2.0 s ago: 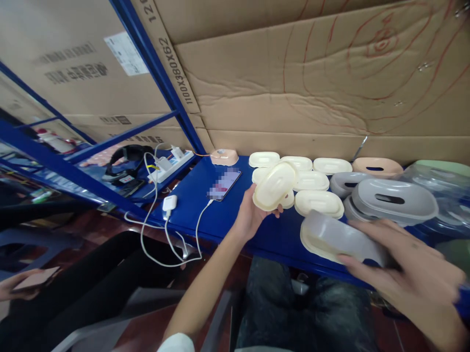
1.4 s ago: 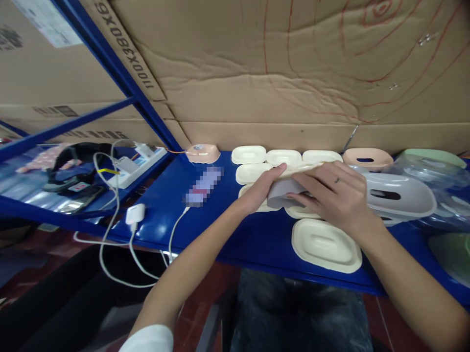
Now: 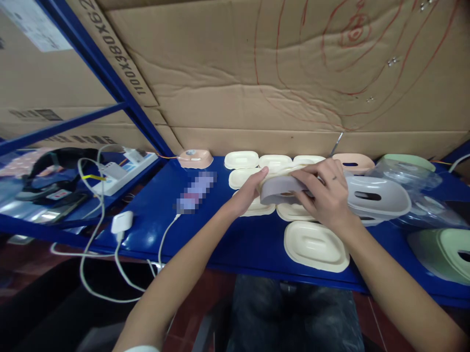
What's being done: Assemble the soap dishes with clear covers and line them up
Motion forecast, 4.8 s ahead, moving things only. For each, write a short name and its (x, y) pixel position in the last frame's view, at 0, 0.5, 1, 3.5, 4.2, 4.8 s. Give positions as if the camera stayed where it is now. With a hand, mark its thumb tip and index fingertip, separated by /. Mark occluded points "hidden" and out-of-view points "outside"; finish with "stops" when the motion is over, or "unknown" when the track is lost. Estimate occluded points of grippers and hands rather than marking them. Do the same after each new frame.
cream soap dish base: (283, 173) (264, 195) (265, 186) (323, 154) (282, 182) (281, 179)
grey slotted soap dish shell: (285, 189) (289, 198) (290, 193) (264, 164) (283, 181) (283, 180)
left hand: (269, 164)/(285, 175) (272, 171)/(284, 197) (262, 162)/(283, 190) (253, 157)/(251, 143) (275, 174)/(273, 161) (276, 176)/(275, 171)
right hand: (293, 183)/(292, 176) (298, 178)/(286, 174) (307, 178)/(287, 168) (333, 154)/(330, 154) (286, 179)/(294, 171) (287, 176)/(290, 175)

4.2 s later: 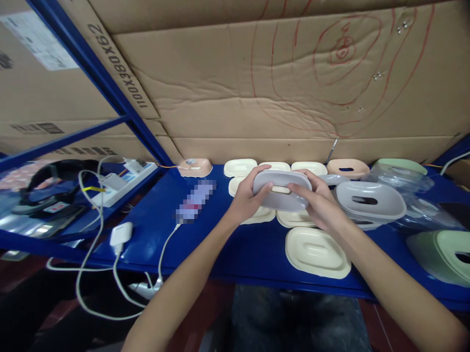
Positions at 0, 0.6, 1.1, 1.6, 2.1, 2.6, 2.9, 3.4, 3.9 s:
cream soap dish base: (281, 190) (280, 187) (280, 186) (268, 179) (266, 181) (267, 181) (269, 181) (273, 179) hidden
grey slotted soap dish shell: (282, 189) (281, 188) (281, 187) (268, 179) (266, 181) (267, 180) (267, 180) (273, 179) (276, 185)
clear cover with sticker: (402, 179) (402, 179) (402, 179) (402, 179) (433, 198) (438, 202) (445, 202) outside (277, 182)
left hand: (274, 182)/(272, 169) (275, 184)/(273, 179) (273, 184)/(272, 177) (257, 170)/(258, 168) (256, 172)/(258, 165) (257, 171)/(258, 166) (259, 170)/(259, 165) (261, 166)/(265, 168) (259, 167)/(274, 168)

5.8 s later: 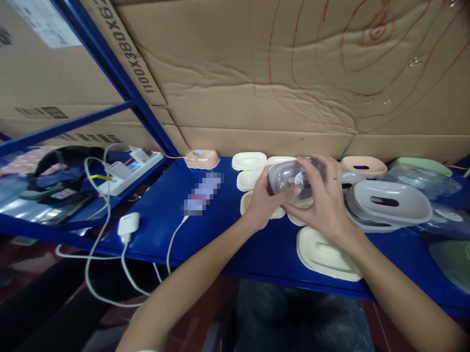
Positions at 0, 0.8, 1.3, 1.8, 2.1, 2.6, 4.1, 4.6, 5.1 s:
grey slotted soap dish shell: (289, 180) (288, 177) (290, 184) (290, 179) (291, 180) (292, 180) (272, 155) (211, 171) (188, 176)
clear cover with sticker: (297, 178) (298, 176) (297, 180) (299, 178) (299, 178) (298, 179) (269, 152) (210, 167) (188, 172)
left hand: (304, 186)/(289, 169) (307, 191)/(287, 168) (281, 169)/(292, 166) (269, 160)/(286, 162) (272, 162)/(290, 166) (287, 173)/(290, 167) (252, 148)/(248, 140) unknown
right hand: (283, 196)/(294, 159) (284, 197)/(293, 158) (278, 202)/(292, 159) (282, 200)/(302, 153) (281, 202)/(298, 157) (281, 202)/(293, 159) (330, 161)/(321, 159) (318, 167)/(311, 169) (312, 172)/(307, 180)

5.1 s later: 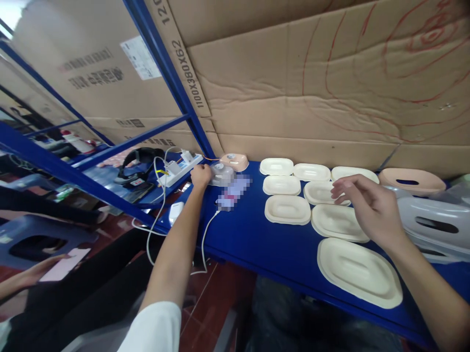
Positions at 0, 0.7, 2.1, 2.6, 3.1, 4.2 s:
left hand: (213, 167)/(206, 166) (238, 159)/(218, 158) unknown

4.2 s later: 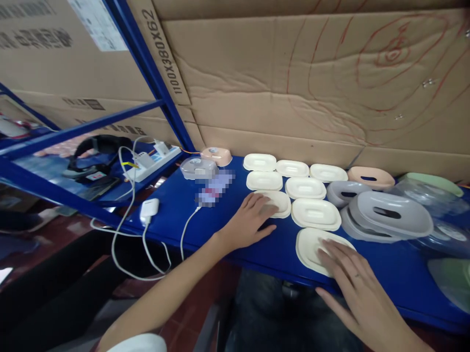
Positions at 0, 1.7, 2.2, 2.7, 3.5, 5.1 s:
cream soap dish base: (324, 250) (290, 183) (291, 182) (281, 179) (299, 189) (295, 181)
grey slotted soap dish shell: (345, 194) hidden (354, 172) (318, 176) (299, 191) (292, 181)
left hand: (275, 226)/(279, 212) (284, 177)/(284, 173) (281, 174)/(282, 172) (275, 163)/(282, 170) (298, 180)/(287, 182) (290, 171)/(286, 170)

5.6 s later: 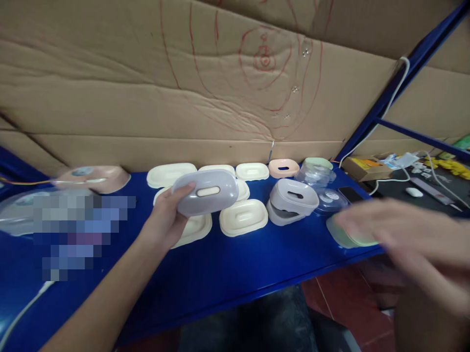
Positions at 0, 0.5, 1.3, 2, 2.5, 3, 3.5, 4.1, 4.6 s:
grey slotted soap dish shell: (206, 192) (210, 196) (214, 195) (209, 201) (211, 203) (210, 204) (206, 205) (224, 194) (112, 185)
clear cover with sticker: (317, 175) (313, 173) (206, 194) (211, 198) (208, 202) (211, 201) (213, 200) (226, 188) (107, 179)
left hand: (199, 185)/(196, 182) (200, 185)/(199, 183) (191, 174)/(211, 176) (186, 180)/(207, 183) (189, 186)/(206, 185) (189, 184)/(204, 185) (206, 196)/(210, 192) (207, 192)/(202, 178) (43, 169)/(48, 163)
right hand: (375, 242)/(357, 228) (315, 180)/(310, 167) (201, 237)/(181, 166) (201, 226)/(193, 180) (197, 227)/(192, 179) (203, 226)/(197, 182) (205, 220)/(200, 180) (226, 181)/(232, 178) (236, 171)/(228, 178)

